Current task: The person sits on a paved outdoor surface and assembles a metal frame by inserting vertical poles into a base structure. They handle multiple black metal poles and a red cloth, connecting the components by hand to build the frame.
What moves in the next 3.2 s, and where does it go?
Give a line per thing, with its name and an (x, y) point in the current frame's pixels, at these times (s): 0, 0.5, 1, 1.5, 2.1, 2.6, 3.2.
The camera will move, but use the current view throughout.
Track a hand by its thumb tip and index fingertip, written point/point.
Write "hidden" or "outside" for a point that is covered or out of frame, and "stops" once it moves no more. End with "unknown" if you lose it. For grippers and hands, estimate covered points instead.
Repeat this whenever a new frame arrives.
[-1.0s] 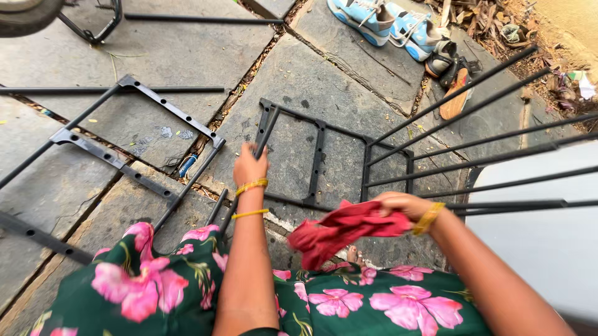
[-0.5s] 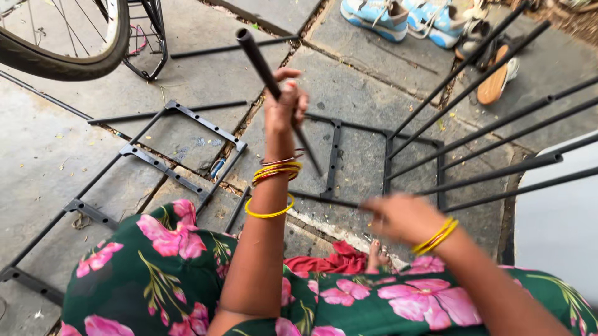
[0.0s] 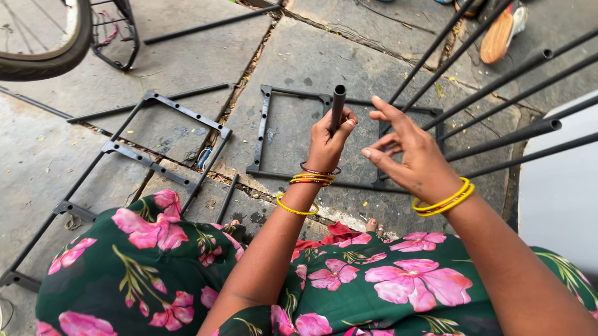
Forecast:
black metal pole: (335, 119) (351, 129) (354, 130) (356, 136) (363, 144) (365, 140) (372, 130)
left hand: (351, 121)/(351, 122) (361, 136)/(363, 128) (358, 141)/(363, 123) (367, 142)/(370, 140) (369, 165)/(364, 167) (386, 148)/(374, 125) (384, 151)/(364, 147)
right hand: (367, 153)/(376, 98) (352, 152)/(352, 123) (353, 149)/(354, 129) (358, 144)/(354, 117) (369, 137)/(343, 119) (359, 120)/(349, 101) (379, 108)/(371, 84)

